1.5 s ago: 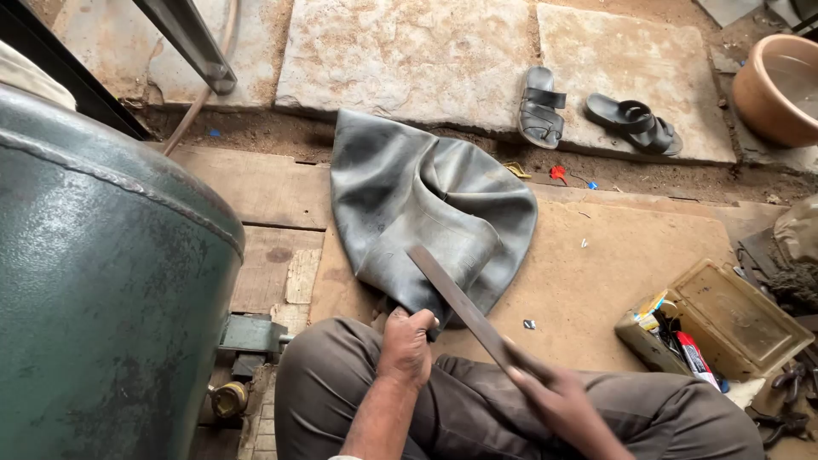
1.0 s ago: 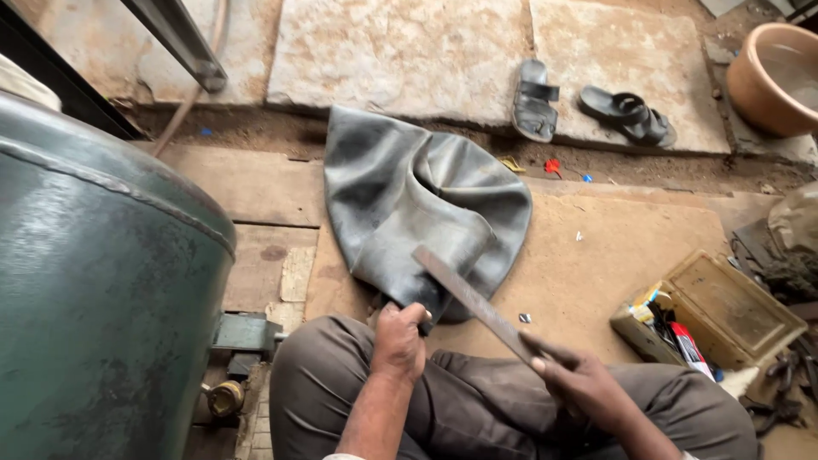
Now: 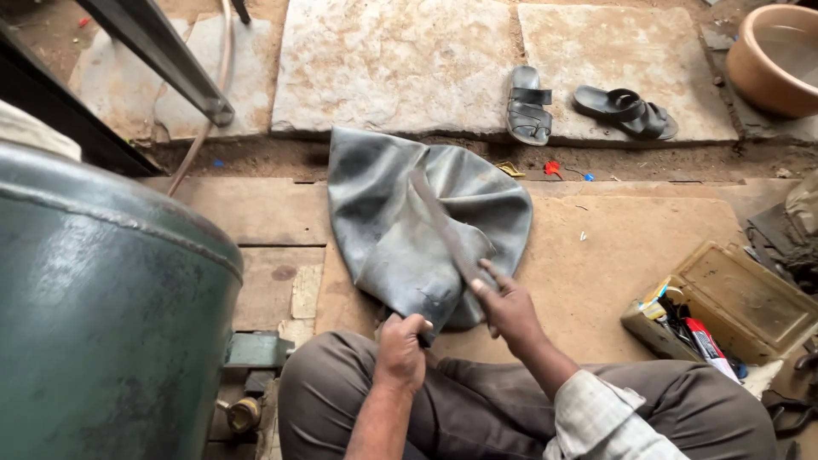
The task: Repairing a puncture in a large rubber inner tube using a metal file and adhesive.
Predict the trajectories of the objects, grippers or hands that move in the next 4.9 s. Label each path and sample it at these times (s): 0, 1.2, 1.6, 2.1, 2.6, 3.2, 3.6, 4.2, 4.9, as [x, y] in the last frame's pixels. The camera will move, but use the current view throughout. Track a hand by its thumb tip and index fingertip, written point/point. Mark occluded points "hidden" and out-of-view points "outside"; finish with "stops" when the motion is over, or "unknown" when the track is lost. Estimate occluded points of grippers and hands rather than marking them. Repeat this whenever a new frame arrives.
gray rubber inner tube: [426, 224] [420, 240] [426, 230] [434, 230] [442, 227] [449, 219] stops
flat metal file: [452, 239] [545, 249] stops
small black rubber patch: hidden hidden [523, 304] [488, 306] [481, 311] [464, 304] [456, 306] stops
left hand: [423, 318]/[425, 315] [396, 323]/[398, 322] [400, 291]/[423, 295] [411, 288]/[424, 291] [421, 291]/[435, 289] [424, 288]/[437, 285] [428, 286]/[441, 285] [433, 300]/[442, 299] [452, 307]/[451, 297]
right hand: [476, 283]/[480, 264] [545, 335]/[535, 327] [521, 313]/[518, 304] [494, 298]/[492, 296] [491, 308]/[484, 301] [479, 305]/[478, 301] [471, 307]/[476, 293] stops

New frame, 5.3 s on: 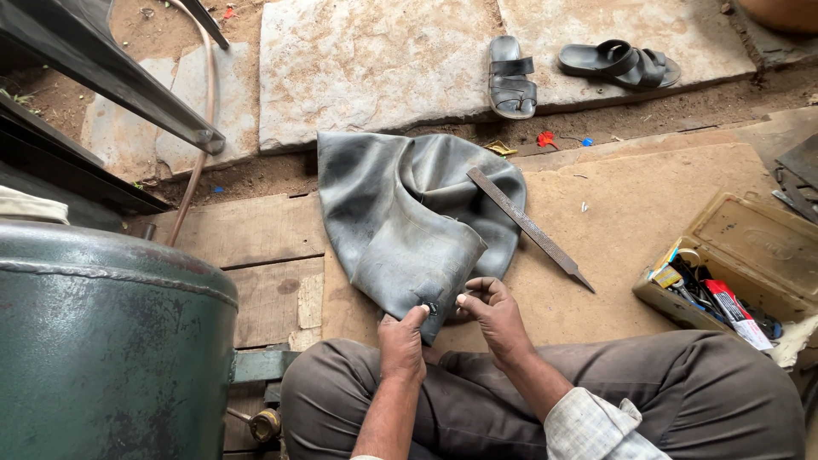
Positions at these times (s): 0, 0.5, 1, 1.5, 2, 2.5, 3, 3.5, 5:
small black rubber patch: [432, 307] [430, 309] [427, 307] [427, 308] [429, 306] [433, 308] [431, 312] [431, 309] [460, 300]
left hand: [425, 306]/[423, 293] [424, 305]/[423, 295] [413, 302]/[421, 297] [403, 300]/[417, 292] [415, 299]/[422, 295] [425, 305]/[423, 293] [424, 306]/[424, 295] [423, 306]/[422, 297] [407, 300]/[418, 293]
right hand: [459, 297]/[467, 284] [449, 327]/[439, 317] [450, 329]/[435, 312] [448, 330]/[433, 312] [449, 329]/[433, 310] [461, 311]/[451, 293] [447, 333]/[439, 317] [439, 326]/[436, 313] [467, 304]/[460, 284]

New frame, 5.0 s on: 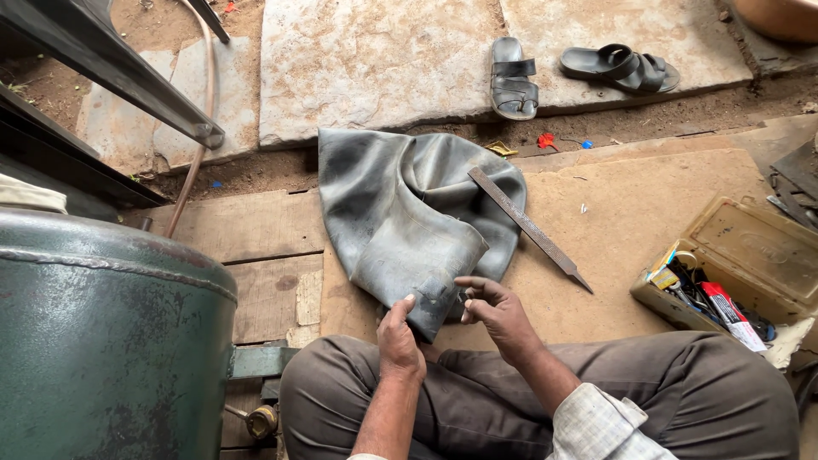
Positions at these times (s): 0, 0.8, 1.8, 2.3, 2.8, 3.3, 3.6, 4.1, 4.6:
small black rubber patch: [461, 298] [450, 306] [434, 306] stops
left hand: [409, 298]/[419, 290] [410, 299]/[419, 293] [409, 299]/[420, 296] [429, 304]/[427, 295] [430, 303]/[426, 291] [432, 304]/[430, 295] [432, 305]/[429, 295] [404, 295]/[417, 287] [399, 292]/[410, 284]
right hand: [468, 302]/[462, 283] [455, 306]/[451, 293] [440, 313]/[435, 300] [440, 313]/[435, 300] [447, 313]/[448, 307] [444, 310]/[448, 304] [445, 314]/[441, 307] [452, 332]/[438, 306] [455, 329]/[439, 308]

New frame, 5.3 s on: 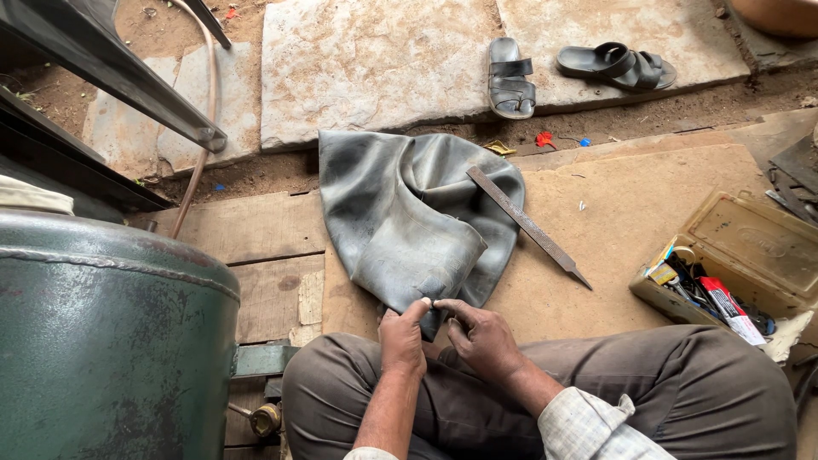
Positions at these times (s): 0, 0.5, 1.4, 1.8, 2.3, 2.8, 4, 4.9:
gray rubber inner tube: [418, 220] [416, 219] [416, 220] [416, 219] [416, 219] [417, 221] [401, 214] [410, 225]
small black rubber patch: [433, 304] [435, 303] [431, 303] [430, 303] [430, 303] [432, 303] [539, 311] [539, 311]
left hand: [424, 298]/[424, 292] [426, 298]/[423, 293] [407, 293]/[418, 289] [400, 293]/[412, 286] [402, 293]/[414, 287] [404, 295]/[416, 288] [384, 290]/[402, 280] [387, 294]/[404, 285]
right hand: [451, 325]/[437, 301] [455, 315]/[445, 298] [448, 323]/[439, 307] [445, 323]/[437, 307] [445, 321]/[439, 307] [442, 316]/[442, 297] [565, 269]/[568, 258] [558, 275]/[564, 267]

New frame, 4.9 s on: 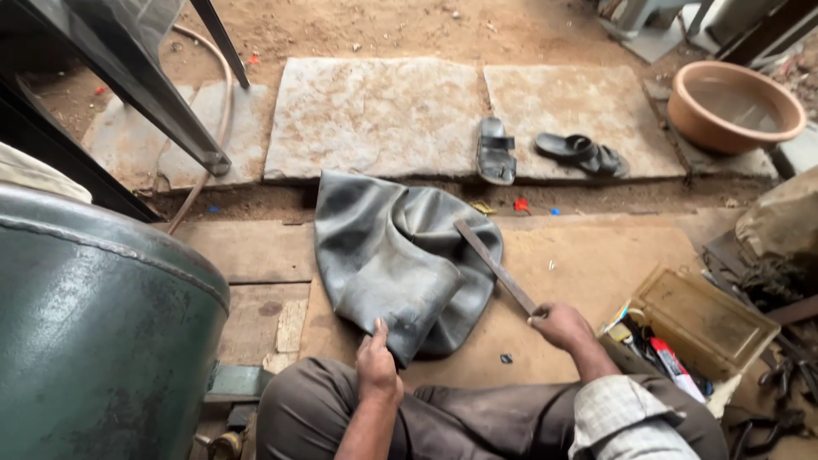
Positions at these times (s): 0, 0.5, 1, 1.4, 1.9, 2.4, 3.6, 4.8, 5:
white and red adhesive tube: [675, 369] [675, 369] [675, 369] [686, 363] [677, 355] [630, 285] [490, 331] [484, 319] [485, 318]
left hand: [377, 321]/[393, 315] [379, 321]/[396, 317] [386, 323]/[401, 319] [389, 315]/[403, 312] [388, 321]/[402, 322] [418, 324]/[377, 305] [456, 343]/[452, 330] [445, 311]/[442, 328] [444, 317]/[439, 311]
right hand: [531, 323]/[536, 318] [533, 320]/[539, 306] [551, 309]/[545, 295] [675, 347]/[700, 350] [677, 368]/[694, 360] [629, 292]/[616, 285] [521, 320]/[503, 332] [519, 321]/[506, 319] [521, 322]/[507, 319]

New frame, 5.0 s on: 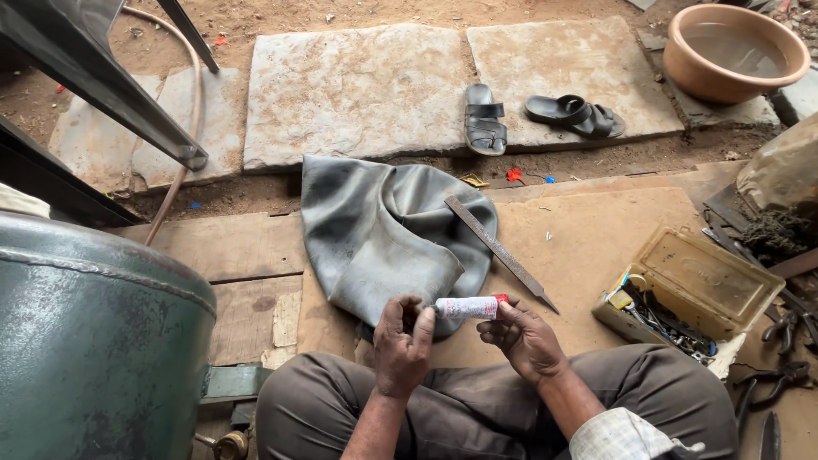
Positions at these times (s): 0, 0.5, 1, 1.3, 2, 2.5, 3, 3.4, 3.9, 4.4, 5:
gray rubber inner tube: [396, 239] [396, 239] [396, 239] [389, 241] [379, 242] stops
white and red adhesive tube: [469, 308] [467, 313] [466, 312] [461, 314] [450, 313] [445, 311] [441, 312] [442, 309] [449, 312] [446, 316] [437, 317]
left hand: [426, 309]/[420, 303] [427, 305]/[427, 321] [342, 319]/[357, 327] [382, 328]/[397, 331] [388, 319]/[404, 325] [385, 319]/[404, 326] stops
right hand: [508, 304]/[494, 301] [505, 305]/[489, 304] [501, 306]/[483, 302] [500, 307]/[484, 305] [493, 300]/[490, 286] [487, 299]/[486, 283] [480, 300]/[480, 283] [485, 297]/[485, 280] [490, 300]/[489, 284] [488, 305]/[488, 287] [479, 304]/[479, 285]

